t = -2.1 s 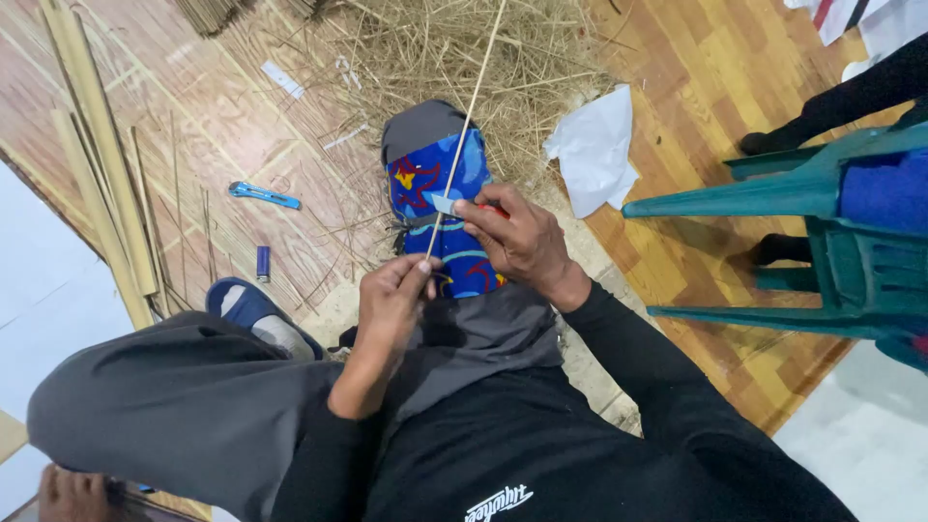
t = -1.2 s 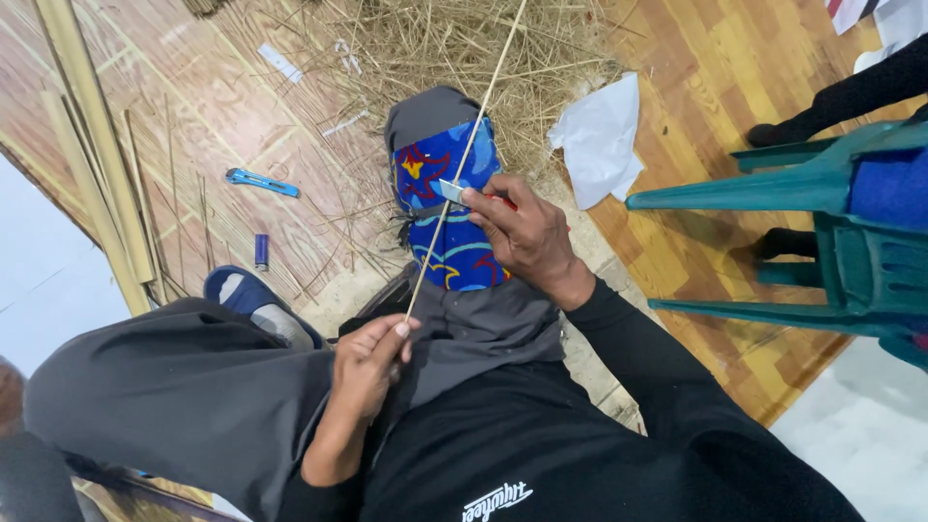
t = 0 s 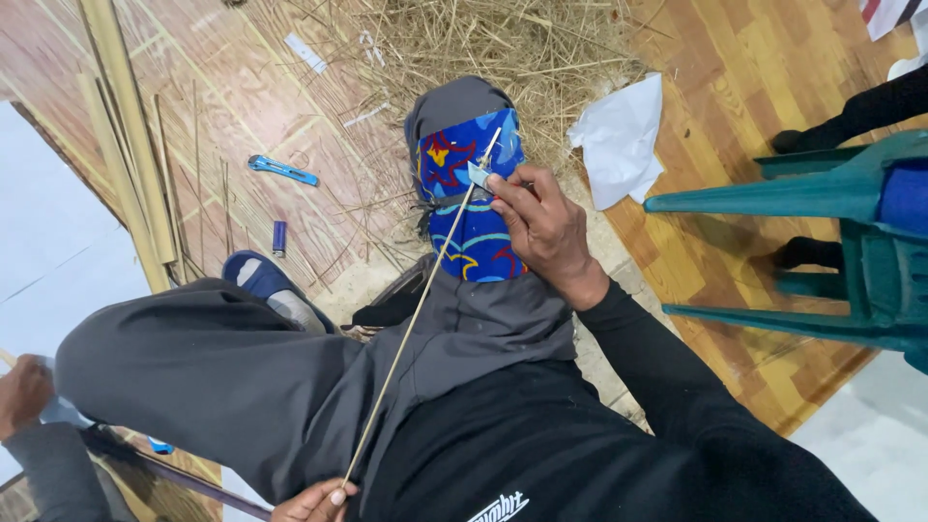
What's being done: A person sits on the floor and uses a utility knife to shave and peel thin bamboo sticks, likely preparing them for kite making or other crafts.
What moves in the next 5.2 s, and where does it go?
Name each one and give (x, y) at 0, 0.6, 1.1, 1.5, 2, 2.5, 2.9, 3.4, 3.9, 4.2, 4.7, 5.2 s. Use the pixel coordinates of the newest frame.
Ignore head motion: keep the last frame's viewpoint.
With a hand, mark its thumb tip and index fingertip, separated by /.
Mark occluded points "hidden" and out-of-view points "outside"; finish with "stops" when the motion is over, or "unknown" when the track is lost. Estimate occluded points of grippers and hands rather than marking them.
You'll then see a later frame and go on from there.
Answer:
thin bamboo stick: (425, 296) (406, 338) (411, 299) (375, 308) (435, 289) (425, 282) (426, 281) (439, 253) (375, 187) (371, 152) (373, 135) (369, 132)
red utility knife: (510, 194) (510, 189) (554, 192) (549, 198) (531, 185) (547, 175) (551, 169) (580, 128) (638, 98) (609, 188) (599, 217) (588, 222)
left hand: (341, 496)/(351, 487) (35, 348)/(26, 360) (41, 391)/(34, 387) (16, 362)/(6, 370) (115, 441)/(118, 441) (317, 473)/(328, 460) (321, 469)/(328, 453) (298, 458)/(300, 444) (73, 321)/(63, 310) (69, 163)/(52, 155) (132, 129)/(120, 113) (144, 125)/(129, 106)
right hand: (496, 202)/(492, 179) (504, 194)/(500, 171) (535, 156)/(523, 150) (540, 163)/(519, 150) (523, 132)/(495, 122) (540, 135)/(519, 113) (541, 132)/(525, 109) (585, 94)/(579, 73) (653, 53)/(641, 48) (619, 138)/(610, 149) (611, 166)/(602, 173) (601, 171)/(592, 176)

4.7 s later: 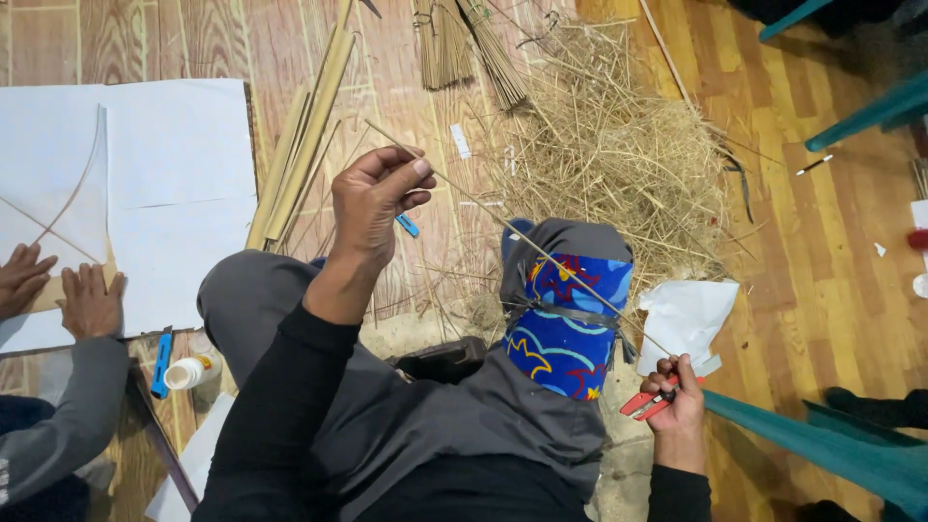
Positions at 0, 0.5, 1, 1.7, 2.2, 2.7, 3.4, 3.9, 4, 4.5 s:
thin bamboo stick: (525, 239) (524, 236) (528, 229) (525, 228) (521, 232) (525, 236) (480, 227) (440, 304) (438, 318) (453, 336)
red utility knife: (661, 397) (650, 396) (646, 395) (644, 393) (646, 394) (646, 395) (699, 367) (699, 329) (694, 324) (690, 333)
left hand: (420, 166)/(417, 155) (431, 167)/(428, 154) (429, 134)/(423, 115) (394, 106)/(398, 89) (391, 116)/(392, 98) (418, 143)/(426, 132) (382, 165)/(319, 133) (511, 306)/(512, 308) (518, 317)/(518, 316) (515, 331)/(520, 331)
right hand: (689, 359)/(679, 360) (678, 357)/(668, 358) (671, 359)/(662, 360) (670, 355)/(660, 356) (672, 357)/(661, 358) (671, 359)/(661, 360) (706, 335)/(699, 343) (689, 293)/(692, 304) (686, 290)/(687, 298) (671, 306)/(672, 298)

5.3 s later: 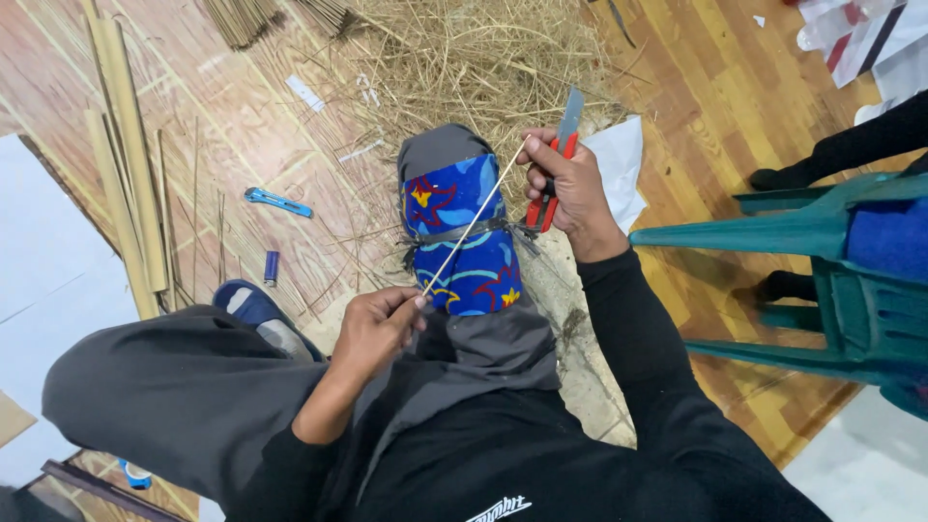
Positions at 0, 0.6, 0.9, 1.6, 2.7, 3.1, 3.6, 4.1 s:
thin bamboo stick: (429, 289) (437, 264) (432, 266) (447, 246) (445, 253) (430, 296) (412, 349) (385, 384)
red utility knife: (554, 168) (547, 168) (522, 183) (497, 225) stops
left hand: (417, 302)/(425, 301) (432, 274)/(436, 270) (437, 252)/(444, 255) (442, 253)/(447, 258) (438, 265)/(448, 267) (421, 309)/(430, 311) (402, 364)/(414, 367) (375, 395)/(391, 399)
right hand: (531, 138)/(530, 133) (525, 142)/(522, 134) (504, 174)/(503, 155) (478, 238)/(466, 215) (474, 238)/(461, 216) (473, 238)/(462, 215) (476, 234)/(470, 214) (479, 228)/(475, 206)

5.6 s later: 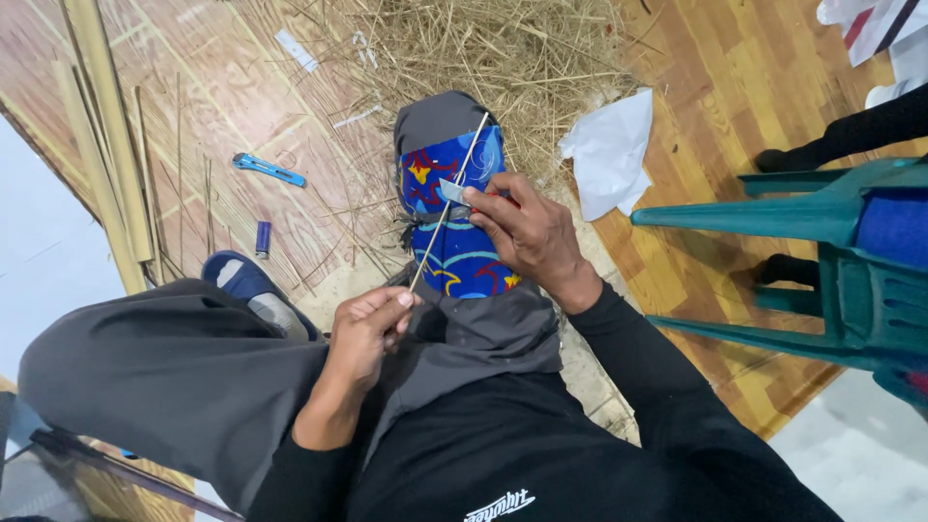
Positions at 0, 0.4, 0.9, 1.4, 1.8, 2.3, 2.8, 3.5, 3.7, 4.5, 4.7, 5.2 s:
thin bamboo stick: (415, 283) (396, 327) (402, 307) (443, 218) (418, 275) (392, 341) (431, 246) (416, 283) (405, 311) (442, 217) (439, 231) (400, 312)
left hand: (406, 295)/(416, 298) (386, 341)/(398, 344) (393, 321)/(404, 324) (437, 230)/(447, 233) (409, 286)/(419, 289) (381, 355)/(395, 359) (423, 257)/(434, 261) (411, 289)/(421, 293) (396, 321)/(405, 327) (433, 232)/(442, 235) (431, 242)/(440, 245) (393, 323)/(402, 323)

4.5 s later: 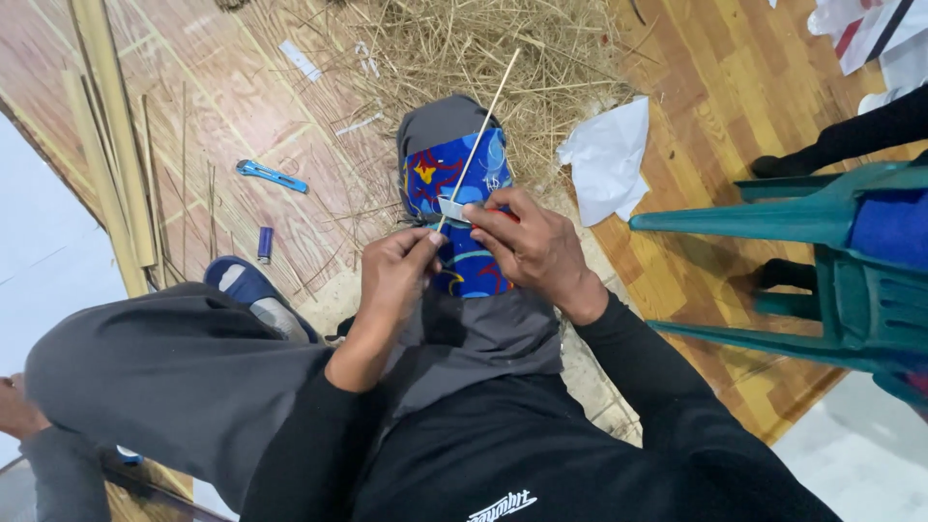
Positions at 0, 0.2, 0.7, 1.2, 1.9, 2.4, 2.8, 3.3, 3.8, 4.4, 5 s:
thin bamboo stick: (441, 225) (438, 238) (399, 318) (374, 350) (393, 321) (416, 309) (436, 298) (444, 236) (434, 261) (437, 258) (440, 250)
red utility knife: (496, 218) (499, 212) (497, 213) (506, 207) (471, 235) (497, 223) (531, 193) (501, 218) (501, 210) (502, 210) (495, 220)
left hand: (432, 239)/(441, 242) (430, 249)/(439, 252) (393, 330)/(402, 330) (366, 367)/(378, 362) (381, 341)/(382, 330) (409, 329)/(413, 319) (431, 311)/(436, 305) (438, 250)/(446, 245) (432, 274)/(436, 268) (434, 270)/(438, 264) (434, 266)/(441, 265)
right hand: (475, 228)/(463, 209) (475, 225)/(464, 205) (474, 222)/(467, 202) (488, 211)/(489, 183) (448, 219)/(438, 212) (480, 200)/(469, 197) (511, 166)/(506, 162) (479, 230)/(469, 209) (476, 225)/(470, 205) (478, 225)/(470, 205) (473, 231)/(464, 210)

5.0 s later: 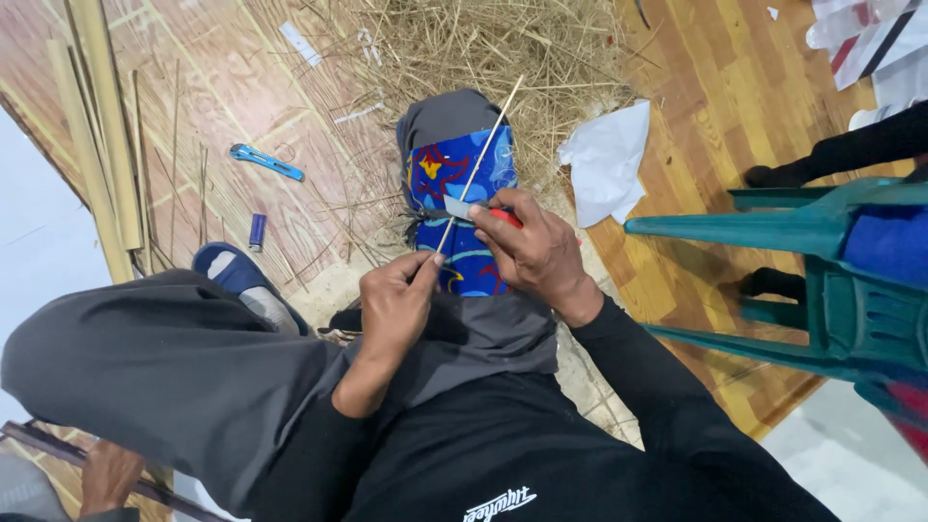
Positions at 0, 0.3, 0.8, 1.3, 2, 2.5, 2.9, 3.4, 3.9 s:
thin bamboo stick: (441, 246) (433, 270) (414, 317) (397, 362) (407, 330) (410, 296) (439, 251) (438, 199) (473, 174)
red utility knife: (499, 218) (504, 208) (503, 207) (504, 205) (503, 217) (534, 171) (535, 156) (487, 197) (551, 113)
left hand: (434, 262)/(441, 261) (427, 284)/(435, 283) (409, 336)/(416, 329) (393, 380)/(399, 373) (396, 348)/(400, 338) (401, 315)/(405, 306) (420, 287)/(429, 286) (423, 236)/(436, 234) (437, 259)/(443, 255)
right hand: (476, 227)/(468, 207) (480, 221)/(473, 201) (484, 220)/(476, 196) (495, 210)/(491, 184) (491, 196)/(481, 200) (523, 132)/(511, 134) (508, 122)/(504, 116) (451, 172)/(448, 165) (532, 72)/(525, 68)

